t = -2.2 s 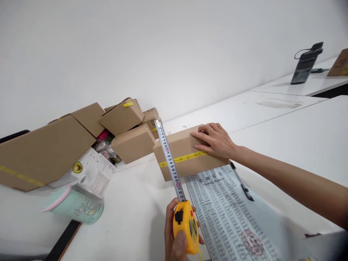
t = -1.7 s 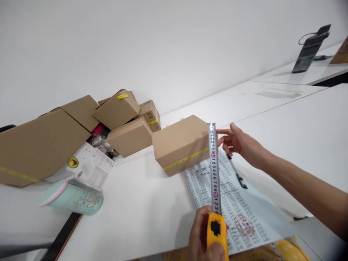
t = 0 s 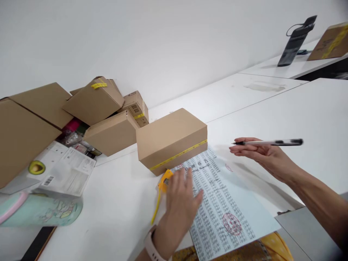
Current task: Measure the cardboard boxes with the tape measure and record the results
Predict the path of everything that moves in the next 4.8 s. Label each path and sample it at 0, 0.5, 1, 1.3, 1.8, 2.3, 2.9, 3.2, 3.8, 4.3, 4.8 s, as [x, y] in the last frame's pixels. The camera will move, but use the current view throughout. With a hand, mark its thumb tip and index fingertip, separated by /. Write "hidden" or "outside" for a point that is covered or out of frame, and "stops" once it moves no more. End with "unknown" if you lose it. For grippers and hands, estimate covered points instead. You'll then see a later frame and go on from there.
black and clear pen: [269, 143] [240, 139] [234, 142] stops
left hand: [200, 190]/[191, 170] [243, 199]/[223, 168] stops
right hand: [240, 149]/[235, 145] [214, 150]/[219, 155] [213, 150]/[222, 155] stops

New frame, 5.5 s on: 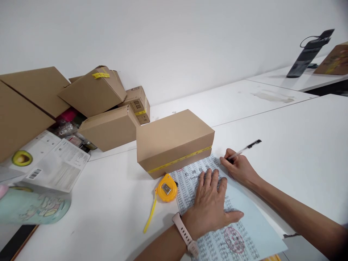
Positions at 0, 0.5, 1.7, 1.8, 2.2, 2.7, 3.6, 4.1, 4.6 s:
yellow tape measure: [167, 188] [167, 188] [183, 208] [193, 221] [143, 192] [108, 149] [120, 147] [172, 258] [192, 187]
black and clear pen: [242, 150] [241, 151] [235, 182] stops
right hand: [220, 159]/[227, 163] [220, 159]/[227, 163] [227, 183]/[212, 189] [222, 192]/[206, 207] [232, 142]/[231, 153] [201, 113]/[206, 119] [189, 117]/[195, 124] [180, 103]/[187, 111] [174, 108]/[171, 111]

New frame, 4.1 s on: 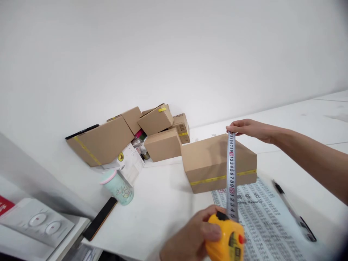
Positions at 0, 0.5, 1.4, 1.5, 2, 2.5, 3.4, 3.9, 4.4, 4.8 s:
cardboard box with yellow tape stripe: [219, 163] [219, 163] [219, 163] [219, 163] [222, 156] [219, 153] [216, 149] [217, 149] [220, 163] [216, 163]
yellow tape measure: [226, 238] [240, 195] [246, 199] [227, 207] [179, 172] [187, 172] [237, 215] [236, 215] [238, 254] outside
left hand: [217, 228]/[227, 215] [229, 173]/[242, 183] [239, 186]/[243, 187] [225, 198]/[218, 186] [185, 170]/[182, 164] [192, 168]/[189, 164] [244, 211]/[237, 202] [241, 212]/[236, 201] outside/[234, 225] outside
right hand: [226, 128]/[231, 134] [218, 131]/[215, 133] [217, 130]/[212, 127] [233, 124]/[229, 123] [244, 135]/[239, 134] [234, 127]/[236, 132] [228, 130]/[214, 128] [227, 129]/[214, 128] [225, 152]/[223, 139] [276, 151]/[256, 150]

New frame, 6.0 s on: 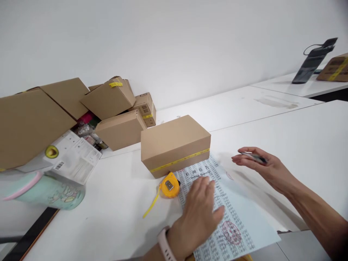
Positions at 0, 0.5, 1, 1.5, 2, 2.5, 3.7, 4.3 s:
black and clear pen: [253, 157] [243, 158] [239, 156] stops
left hand: [218, 205]/[210, 180] [245, 211]/[224, 176] stops
right hand: [241, 159]/[240, 153] [220, 160]/[221, 165] [216, 162]/[224, 167] stops

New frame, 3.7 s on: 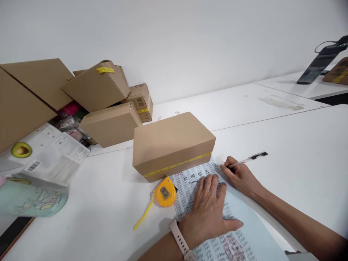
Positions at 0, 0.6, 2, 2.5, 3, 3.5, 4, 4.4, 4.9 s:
yellow tape measure: [165, 194] [165, 194] [165, 194] [165, 194] [165, 194] [165, 194] [165, 194] [167, 194] [184, 207]
black and clear pen: [244, 161] [244, 161] [244, 161] [245, 161] [243, 160] [243, 161] [249, 184] [242, 204] [242, 204]
right hand: [220, 166]/[227, 172] [220, 165]/[228, 172] [220, 165]/[228, 172] [220, 166]/[228, 172] [221, 166]/[228, 171] [221, 165]/[229, 172] [236, 168]/[227, 162] [247, 163]/[237, 152] [194, 195]/[188, 208]

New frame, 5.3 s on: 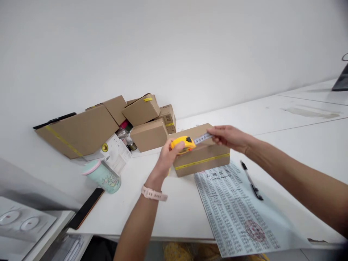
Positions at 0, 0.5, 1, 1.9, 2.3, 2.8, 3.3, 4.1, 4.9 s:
yellow tape measure: [183, 144] [152, 150] [157, 148] [199, 203] [213, 170] [218, 175] [184, 181] [168, 158] hidden
left hand: [183, 142]/[182, 141] [153, 143]/[155, 146] [156, 141]/[158, 143] [195, 193]/[199, 182] [203, 152]/[213, 160] [211, 157]/[218, 162] [189, 175]/[179, 167] [173, 154]/[168, 149] unknown
right hand: [205, 129]/[213, 135] [211, 128]/[217, 131] [209, 130]/[214, 135] [197, 121]/[207, 125] [191, 123]/[190, 125] [192, 128]/[191, 129] [216, 116]/[213, 118] [216, 121]/[216, 125] [216, 126]/[200, 124]

